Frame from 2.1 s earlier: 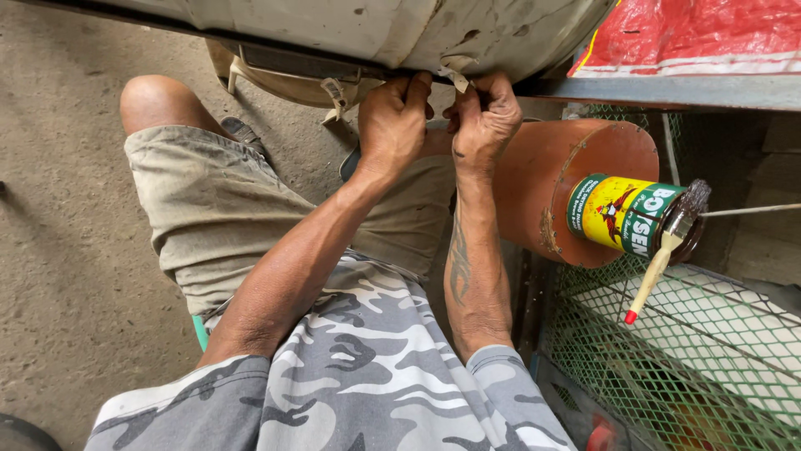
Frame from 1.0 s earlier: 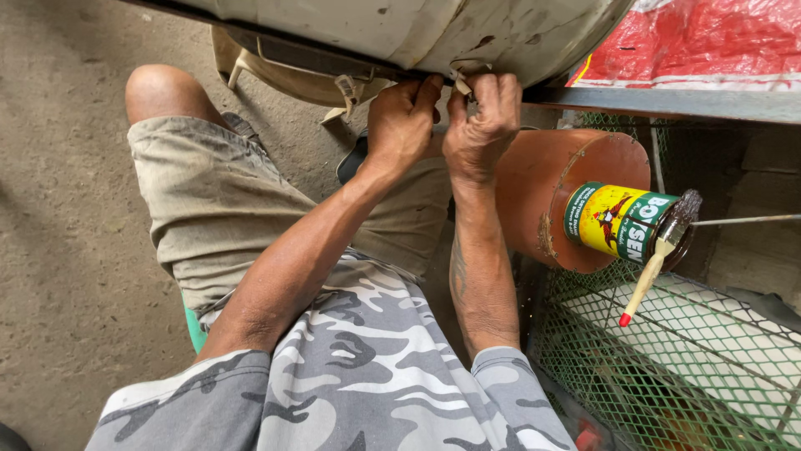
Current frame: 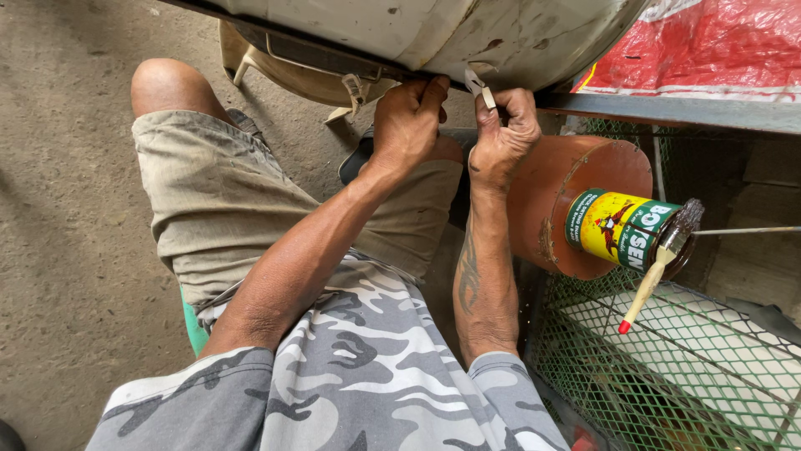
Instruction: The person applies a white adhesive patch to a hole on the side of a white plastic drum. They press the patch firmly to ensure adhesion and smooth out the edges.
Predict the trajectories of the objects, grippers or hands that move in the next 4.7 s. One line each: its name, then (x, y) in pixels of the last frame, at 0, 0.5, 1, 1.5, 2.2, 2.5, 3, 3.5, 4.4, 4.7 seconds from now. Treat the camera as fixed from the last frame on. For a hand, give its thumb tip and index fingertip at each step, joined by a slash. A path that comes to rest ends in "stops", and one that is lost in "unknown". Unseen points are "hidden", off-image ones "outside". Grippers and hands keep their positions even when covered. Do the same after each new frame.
strip of off-white adhesive tape: (479, 86) (476, 89) (479, 69) (485, 77) (482, 107) (472, 123) (488, 120) (484, 128) (518, 59) (517, 58)
left hand: (444, 79)/(444, 106) (467, 92)/(449, 99) (475, 83)/(464, 86) (475, 107)/(474, 99) (456, 144)/(471, 108) (467, 125)/(467, 119) (472, 94)/(459, 113) (476, 98)/(469, 102) (472, 116)/(470, 111) (473, 118)/(470, 113)
right hand: (484, 99)/(486, 112) (479, 104)/(478, 116) (470, 108)/(468, 114) (459, 110)/(461, 115) (470, 131)/(467, 127) (470, 142)/(463, 141) (485, 147)/(473, 155) (479, 148)/(472, 158) (511, 89)/(542, 55) (509, 91)/(540, 51)

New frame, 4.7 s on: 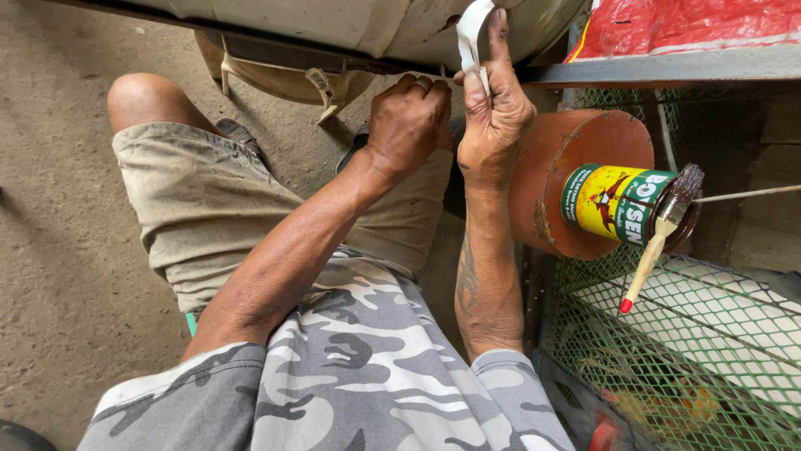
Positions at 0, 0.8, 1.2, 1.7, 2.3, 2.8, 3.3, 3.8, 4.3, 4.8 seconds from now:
strip of off-white adhesive tape: (472, 38) (462, 41) (464, 41) (463, 40) (399, 95) (347, 96) (317, 116) (314, 135) (323, 151) (334, 165)
left hand: (444, 105)/(439, 101) (444, 111)/(442, 107) (445, 114)/(446, 104) (456, 135)/(457, 124) (356, 126)/(353, 132) (328, 137)/(335, 123) (315, 137)/(314, 134) (305, 147)/(309, 146) (311, 157)/(318, 157) (322, 168)/(330, 167)
right hand: (469, 73)/(494, 28) (467, 75)/(489, 31) (468, 77)/(489, 32) (464, 76)/(488, 30) (413, 129)/(407, 115) (365, 126)/(360, 117) (328, 146)/(324, 127) (323, 167)/(317, 134) (333, 193)/(331, 143) (341, 172)/(340, 143)

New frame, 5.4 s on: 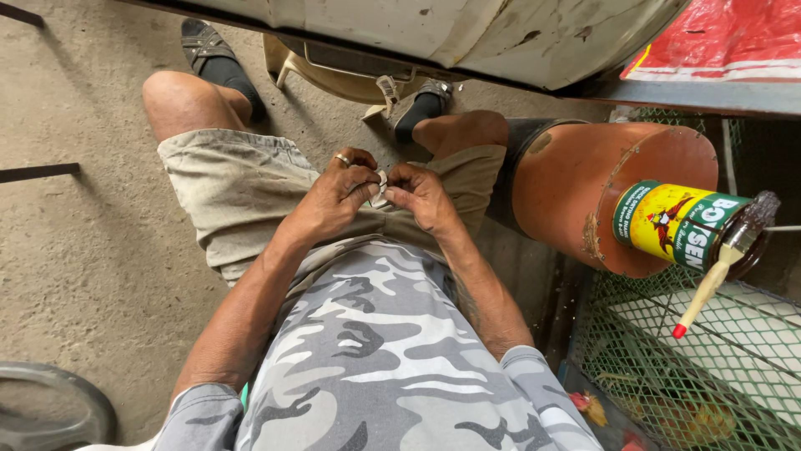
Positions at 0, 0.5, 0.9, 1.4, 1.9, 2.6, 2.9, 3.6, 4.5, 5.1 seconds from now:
strip of off-white adhesive tape: (380, 184) (383, 178) (380, 190) (387, 166) (382, 121) (392, 103) (396, 102) hidden hidden hidden
paint-stained masking tape scrap: (387, 90) (387, 90) (387, 90) (387, 90) (387, 90) (363, 103) (366, 112) hidden hidden hidden
left hand: (378, 189)/(379, 183) (373, 181)/(373, 172) (371, 178)/(348, 130) (381, 173)/(375, 151) (369, 130)/(361, 118) (366, 107)/(368, 101) (371, 111)/(376, 103) (333, 135)/(338, 123) (339, 126)/(339, 91) (345, 118)/(328, 119)
right hand: (386, 194)/(385, 188) (386, 186)/(389, 186) (384, 192)/(383, 193) (398, 149)/(389, 148) (416, 124)/(408, 112) (401, 119)/(400, 118) (401, 128)/(396, 132) (399, 110)/(386, 83) (419, 54)/(403, 12) (419, 36)/outside

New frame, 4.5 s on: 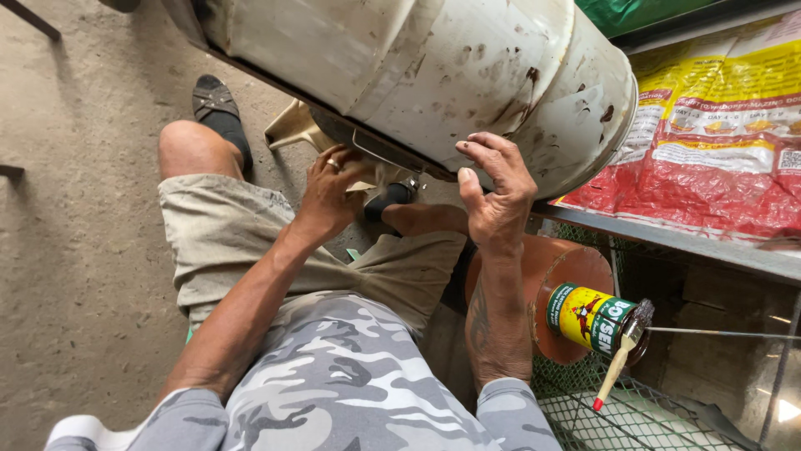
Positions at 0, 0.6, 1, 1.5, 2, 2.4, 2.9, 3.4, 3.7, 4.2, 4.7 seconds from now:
left hand: (363, 197)/(370, 171) (371, 192)/(354, 189) (356, 193)/(353, 180) (360, 181)/(348, 178) (386, 172)/(383, 149) outside outside (446, 12)/(432, 23) outside/(438, 24) (439, 30)/(440, 22) (426, 42)/(429, 40)
right hand: (467, 172)/(463, 146) (470, 162)/(467, 137) (448, 172)/(446, 145) (443, 181)/(440, 156) (442, 118)/(450, 74) (437, 30)/outside (451, 18)/outside (471, 11)/(464, 8) (473, 14)/(469, 13) (445, 50)/(448, 37) (461, 104)/(459, 70)

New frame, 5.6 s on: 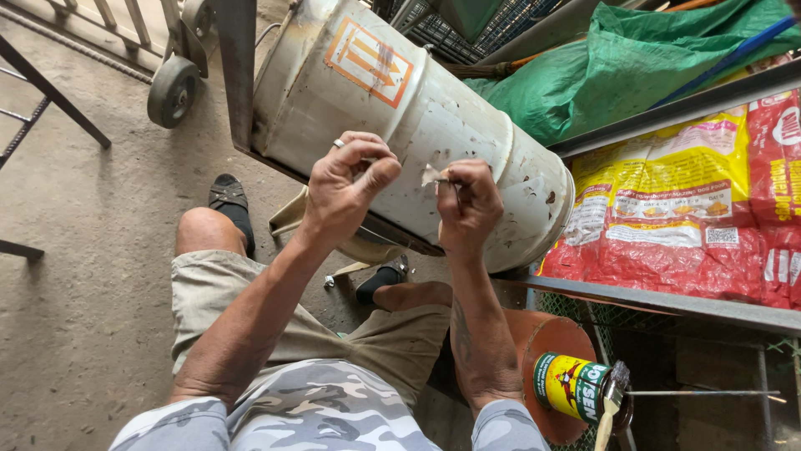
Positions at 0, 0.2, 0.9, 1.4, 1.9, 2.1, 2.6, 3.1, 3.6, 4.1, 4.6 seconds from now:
small flat grey blade: (367, 160) (370, 183) (367, 200) (366, 196) (363, 194) (364, 194) (365, 198) (372, 196) hidden hidden hidden
left hand: (393, 165)/(395, 161) (395, 187)/(391, 177) (393, 196)/(386, 186) (389, 191)/(383, 181) (383, 187)/(376, 176) (382, 188)/(375, 177) (380, 195)/(374, 186) (389, 190)/(384, 181) (400, 188)/(395, 170) (374, 137)/(371, 122) (376, 99)/(379, 90)
right hand: (445, 175)/(449, 177) (446, 188)/(452, 185) (486, 95)/(475, 85) (486, 138)/(470, 153) (443, 122)/(433, 130) (438, 111)/(436, 108) (454, 174)/(447, 174) (452, 179)/(448, 187) (443, 189)/(455, 181) (406, 199)/(419, 191) (373, 196)/(396, 142)

